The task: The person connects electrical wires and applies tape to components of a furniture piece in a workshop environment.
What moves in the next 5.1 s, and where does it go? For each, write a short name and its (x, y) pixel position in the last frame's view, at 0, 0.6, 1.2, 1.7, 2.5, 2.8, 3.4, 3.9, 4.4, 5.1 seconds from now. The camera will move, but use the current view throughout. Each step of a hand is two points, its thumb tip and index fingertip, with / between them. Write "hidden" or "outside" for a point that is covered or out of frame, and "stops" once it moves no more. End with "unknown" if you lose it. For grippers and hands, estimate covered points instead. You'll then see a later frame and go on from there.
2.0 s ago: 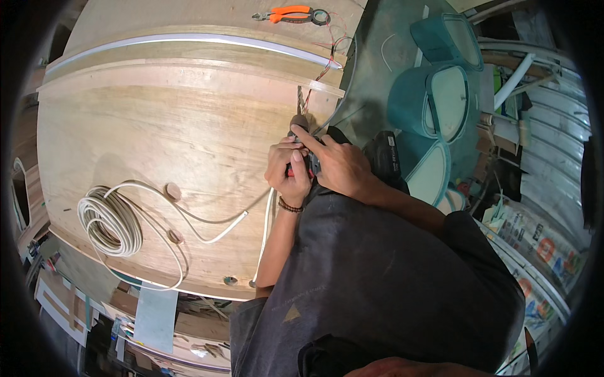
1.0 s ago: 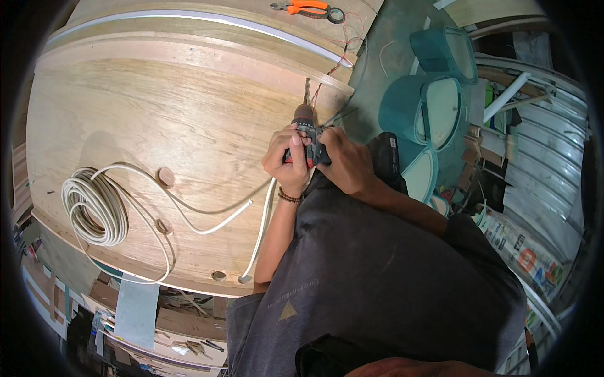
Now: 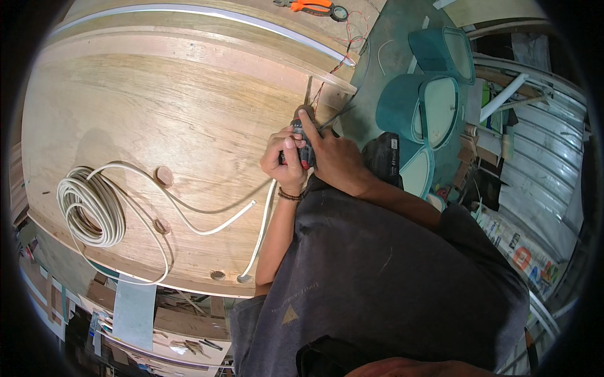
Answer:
red and black cordless drill: (306, 149) (311, 146) (312, 145) (310, 146) (306, 143) (305, 143) (304, 134) (298, 139) (305, 132) (304, 135)
left hand: (287, 137)/(297, 140) (292, 133)/(301, 138) (292, 132)/(303, 138) (288, 135)/(300, 139) (284, 133)/(298, 136) (284, 131)/(297, 134) (282, 122)/(295, 124) (273, 126)/(289, 126) (280, 120)/(288, 118) (275, 120)/(285, 119)
right hand: (315, 161)/(307, 111) (321, 160)/(309, 109) (327, 157)/(310, 108) (325, 157)/(309, 110) (319, 156)/(308, 108) (317, 156)/(307, 105) (316, 137)/(307, 102) (310, 133)/(302, 106) (316, 154)/(300, 105) (313, 151)/(301, 101)

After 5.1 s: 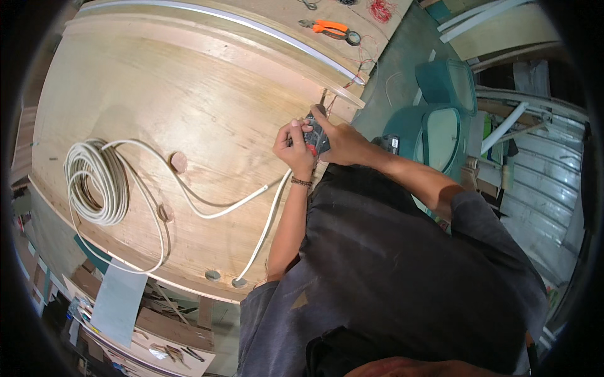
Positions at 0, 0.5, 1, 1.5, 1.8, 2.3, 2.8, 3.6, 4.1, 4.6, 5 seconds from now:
red and black cordless drill: (316, 138) (314, 140) (315, 152) (379, 162) (379, 169) (398, 144) (419, 67) outside outside outside outside
white cable with blue and black inner wires: (285, 179) (285, 179) (285, 179) (285, 179) (285, 179) (285, 179) (285, 179) (285, 179) (355, 119) (351, 126) (380, 108)
left hand: (293, 121)/(301, 122) (289, 124)/(298, 126) (285, 142)/(295, 143) (297, 174)/(302, 175) (300, 176)/(301, 179) (325, 104)/(318, 93) (314, 90)/(307, 85) (327, 81)/(319, 74) (359, 105)/(351, 96) (360, 131)/(358, 119) (384, 112)/(381, 107)
right hand: (323, 154)/(317, 108) (320, 158)/(317, 106) (322, 171)/(316, 118) (370, 184)/(389, 141) (374, 185)/(392, 159) (391, 154)/(406, 136) (410, 79)/(425, 54) outside outside (387, 49)/(388, 57) (388, 76)/(383, 76)

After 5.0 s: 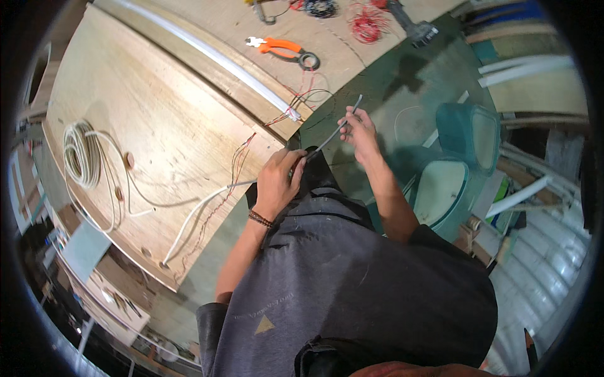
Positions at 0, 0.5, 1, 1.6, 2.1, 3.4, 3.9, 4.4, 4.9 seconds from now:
white cable with blue and black inner wires: (312, 154) (379, 177) (358, 216) (343, 167) (330, 163) (268, 242) (268, 243) (265, 224) (263, 232)
left hand: (303, 163)/(303, 155) (387, 211)/(396, 192) (346, 232)/(376, 246) (344, 184)/(335, 183) (322, 184)/(311, 184) (269, 325)/(246, 262) (272, 324)/(238, 259) (261, 300)/(251, 257) (248, 305)/(235, 272)
right hand: (348, 113)/(346, 111) (371, 200)/(363, 191) (382, 267)/(379, 252) (385, 209)/(373, 201) (371, 193)/(357, 195) (302, 314)/(287, 308) (300, 326)/(285, 307) (279, 306)/(268, 280) (306, 269)/(283, 266)

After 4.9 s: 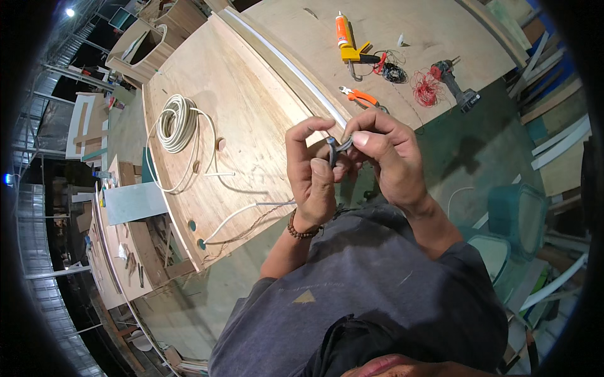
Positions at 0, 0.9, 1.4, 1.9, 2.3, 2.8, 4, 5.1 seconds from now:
white cable with blue and black inner wires: (333, 154) (327, 154) (321, 177) (308, 178) (339, 168) (360, 169) (272, 169) (393, 153)
peeled grey cable sheath strip: (345, 145) (340, 146) (350, 169) hidden hidden hidden hidden hidden
left hand: (320, 145)/(322, 130) (301, 134)/(318, 130) (257, 148)/(271, 139) (278, 154)/(286, 133) (342, 168)/(333, 154) (362, 174)/(353, 164) (153, 153)/(158, 151) (384, 147)/(388, 154)
right hand: (358, 135)/(346, 139) (355, 139)/(348, 141) (377, 141)/(375, 145) (374, 173)/(370, 166) (352, 159)/(342, 150) (367, 174)/(363, 164) (401, 151)/(396, 151) (414, 128)/(413, 121)

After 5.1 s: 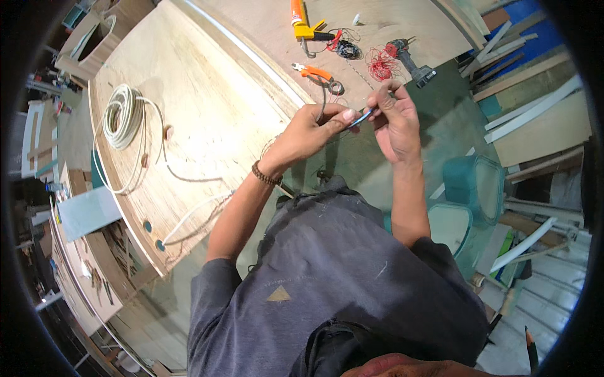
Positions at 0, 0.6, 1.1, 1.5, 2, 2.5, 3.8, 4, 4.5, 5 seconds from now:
white cable with blue and black inner wires: (359, 120) (353, 110) (316, 131) (209, 178) (220, 200) (221, 196) (243, 155) (248, 157) (233, 235) (247, 247)
peeled grey cable sheath strip: hidden hidden hidden (271, 162) (310, 179) (316, 176) hidden hidden hidden (248, 227)
left hand: (349, 114)/(351, 122) (352, 119)/(342, 117) (319, 97)/(313, 93) (72, 136)/(93, 124) unknown
right hand: (381, 93)/(378, 86) (360, 103)/(351, 104) (326, 111)/(313, 115) (301, 115)/(299, 121) (327, 157)/(328, 159) (342, 153)/(344, 152) (251, 137)/(245, 136) (254, 141)/(245, 139) (239, 166)/(235, 172) (216, 173)/(220, 185)

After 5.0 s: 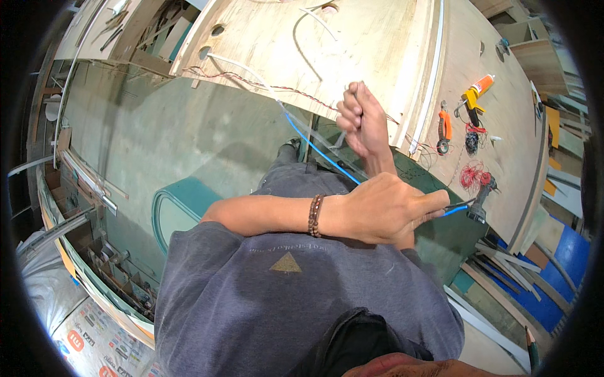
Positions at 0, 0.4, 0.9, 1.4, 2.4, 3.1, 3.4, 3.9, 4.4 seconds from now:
white cable with blue and black inner wires: (316, 149) (331, 166) (338, 192) (334, 180) (400, 129) (337, 93) (334, 98) (336, 87) (334, 94)
peeled grey cable sheath strip: (321, 137) (357, 87) (362, 147) hidden hidden hidden hidden hidden hidden
left hand: (430, 218)/(434, 207) (415, 299)/(409, 285) (434, 340)/(431, 323) (435, 326)/(433, 315) (395, 139)/(393, 133) (382, 111)/(388, 111) (377, 117)/(391, 115) (379, 117)/(392, 115) (387, 118)/(391, 115)
right hand: (363, 82)/(353, 90) (406, 41)/(400, 41) (377, 105)/(380, 105) (318, 144)/(314, 155) (408, 125)/(401, 125) (404, 128)/(399, 130) (416, 136)/(410, 139) (406, 126)/(405, 124) (402, 126)/(399, 123)

